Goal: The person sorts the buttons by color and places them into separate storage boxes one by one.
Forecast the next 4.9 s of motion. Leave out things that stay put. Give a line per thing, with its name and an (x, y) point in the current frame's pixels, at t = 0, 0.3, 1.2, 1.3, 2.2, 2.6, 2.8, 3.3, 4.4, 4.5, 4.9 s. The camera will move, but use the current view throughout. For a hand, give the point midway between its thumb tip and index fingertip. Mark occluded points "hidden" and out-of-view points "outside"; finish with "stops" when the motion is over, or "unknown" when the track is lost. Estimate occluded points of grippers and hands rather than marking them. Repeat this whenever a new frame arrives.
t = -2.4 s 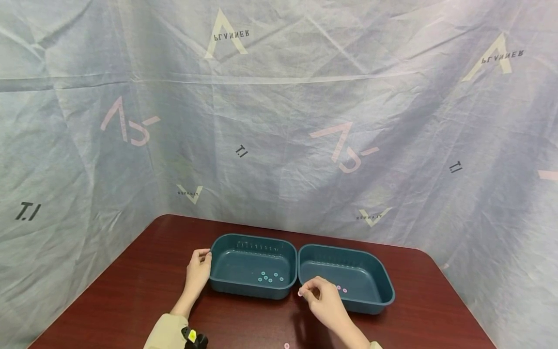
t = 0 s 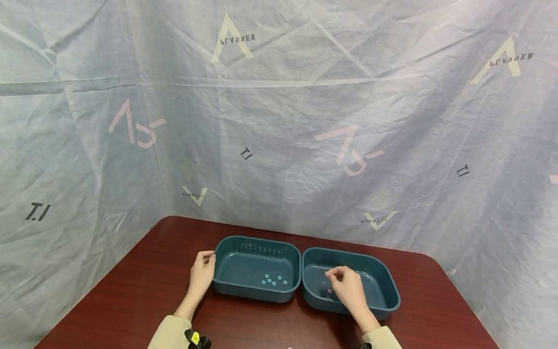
small pink button: (327, 274) (322, 288) stops
right hand: (328, 276) (329, 275) (328, 278) (326, 278) (305, 290) (297, 297) (294, 301) (291, 311) (288, 340) (288, 343) outside

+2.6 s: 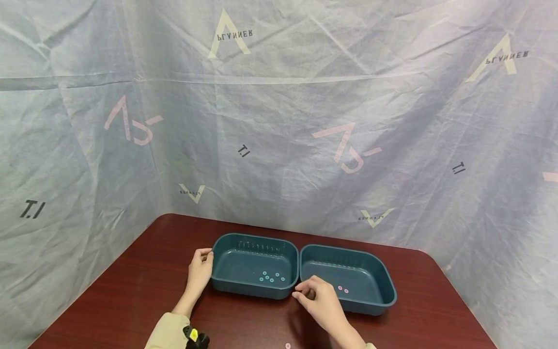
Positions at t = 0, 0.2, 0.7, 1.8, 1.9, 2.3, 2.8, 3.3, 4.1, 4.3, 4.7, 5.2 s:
small pink button: (288, 346) (288, 346) (288, 346) (288, 346) (288, 346) (288, 346) (287, 346) (287, 347) (287, 346) (288, 344) (289, 340) (293, 323)
right hand: (295, 294) (291, 298) (289, 307) (285, 337) (286, 339) (287, 346) (286, 346) (286, 347) (288, 345) (289, 343) (289, 341) (294, 322)

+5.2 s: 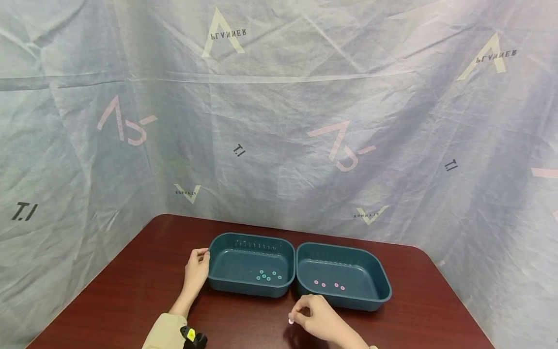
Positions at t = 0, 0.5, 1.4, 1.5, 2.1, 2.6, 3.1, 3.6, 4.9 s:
small pink button: (290, 321) (299, 297) (315, 276) (316, 275) (325, 270) (329, 268) (330, 267) (331, 267) (326, 279)
right hand: (291, 320) (300, 297) (315, 275) (316, 274) (326, 270) (331, 269) stops

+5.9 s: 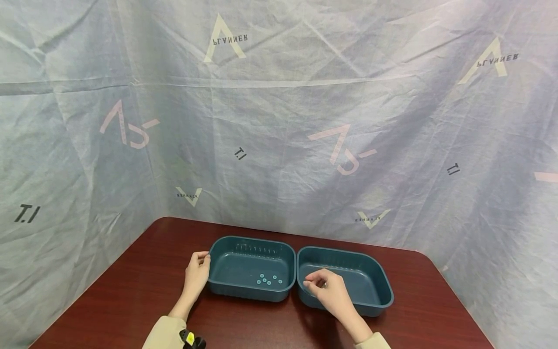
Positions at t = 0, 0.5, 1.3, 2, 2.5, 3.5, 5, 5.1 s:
right hand: (306, 283) (296, 295) (287, 315) (283, 339) outside outside outside (285, 348)

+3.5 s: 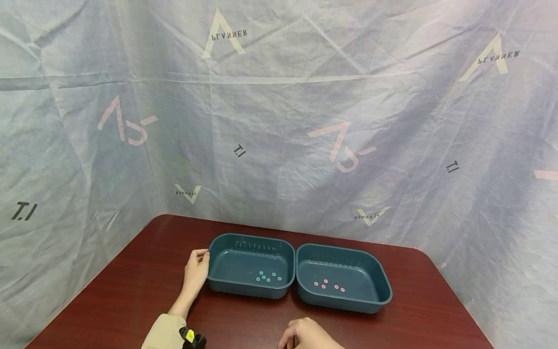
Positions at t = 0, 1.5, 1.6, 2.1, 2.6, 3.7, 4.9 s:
small pink button: hidden hidden (283, 345) (286, 329) (295, 311) (312, 285) (332, 277)
right hand: outside (285, 348) (285, 345) (287, 327) (295, 310) (313, 286) (332, 277)

